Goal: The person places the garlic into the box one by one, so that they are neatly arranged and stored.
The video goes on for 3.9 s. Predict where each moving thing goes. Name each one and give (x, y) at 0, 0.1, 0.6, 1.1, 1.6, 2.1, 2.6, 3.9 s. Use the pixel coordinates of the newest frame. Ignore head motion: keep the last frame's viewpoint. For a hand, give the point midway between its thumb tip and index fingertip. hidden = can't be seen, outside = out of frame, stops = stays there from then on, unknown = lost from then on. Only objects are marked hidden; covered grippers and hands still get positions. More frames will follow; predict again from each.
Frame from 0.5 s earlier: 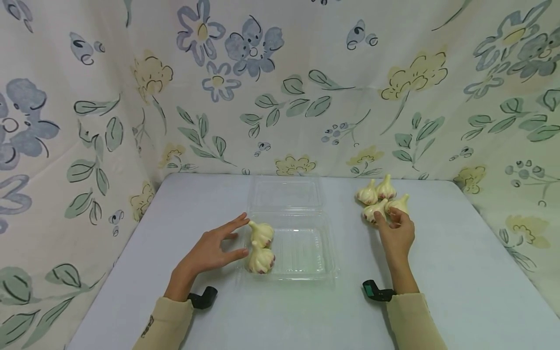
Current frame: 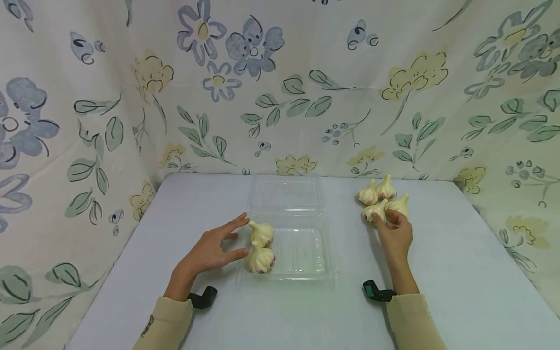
white garlic bulb: (374, 212) (374, 212) (375, 213) (376, 213) (376, 213) (376, 213) (375, 211) (358, 203)
right hand: (382, 212) (381, 213) (379, 214) (379, 215) (379, 213) (379, 212) (376, 211) (362, 206)

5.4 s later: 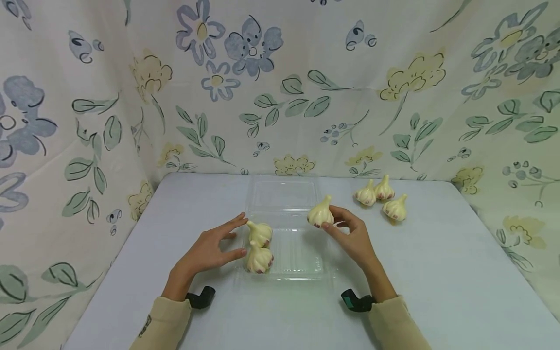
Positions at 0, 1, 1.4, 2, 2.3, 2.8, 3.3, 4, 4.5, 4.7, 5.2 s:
white garlic bulb: (320, 215) (301, 226) (297, 230) (291, 233) (287, 234) stops
right hand: (325, 217) (304, 227) (299, 230) (291, 234) (288, 237) (286, 239) (285, 239) (285, 237) (286, 236) (286, 235) (293, 224)

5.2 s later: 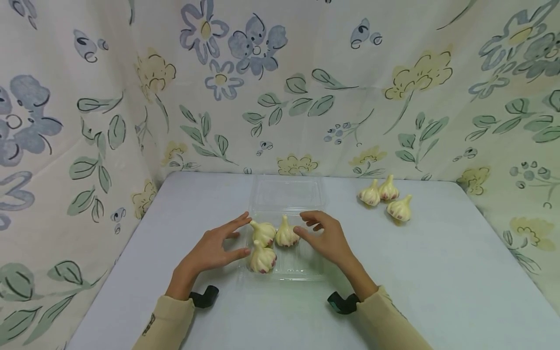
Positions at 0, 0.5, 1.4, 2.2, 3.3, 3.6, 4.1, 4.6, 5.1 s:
right hand: (296, 224) (308, 218) (339, 205) (372, 203) (410, 213) (410, 213) (409, 213) (404, 209) (403, 209)

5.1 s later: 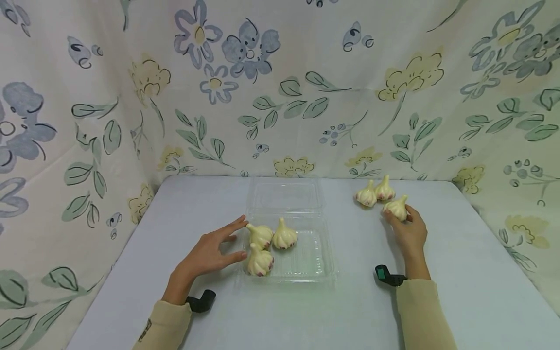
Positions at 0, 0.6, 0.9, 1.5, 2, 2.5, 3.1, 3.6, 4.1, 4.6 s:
white garlic bulb: (396, 210) (398, 212) (399, 211) (395, 211) (388, 206) (377, 203) (366, 202) (363, 202) (356, 203) (348, 205)
right hand: (399, 209) (401, 209) (401, 210) (398, 209) (391, 205) (380, 202) (369, 204) (365, 203) (359, 204) (350, 206)

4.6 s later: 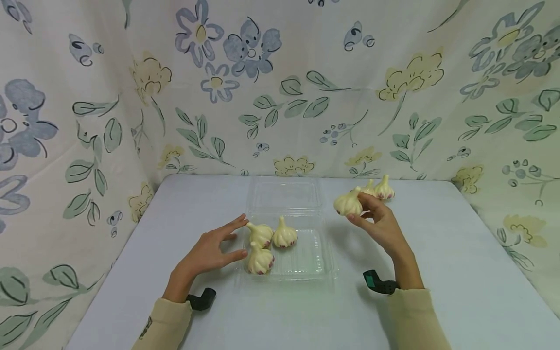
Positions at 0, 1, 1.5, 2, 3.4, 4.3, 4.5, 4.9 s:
white garlic bulb: (348, 204) (324, 214) (313, 222) (301, 234) (289, 257) stops
right hand: (351, 205) (326, 216) (315, 224) (302, 236) (287, 259) stops

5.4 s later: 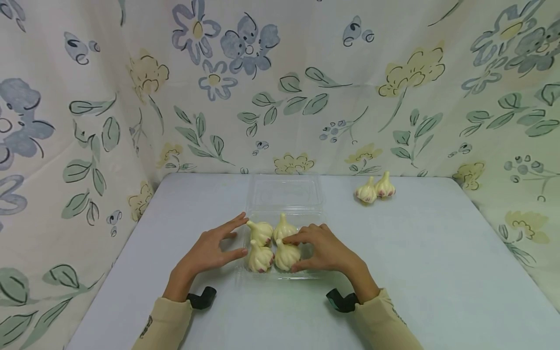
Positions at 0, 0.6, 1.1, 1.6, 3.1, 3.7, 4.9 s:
right hand: (286, 259) (290, 242) (305, 227) (320, 216) (356, 209) (363, 206) (372, 198)

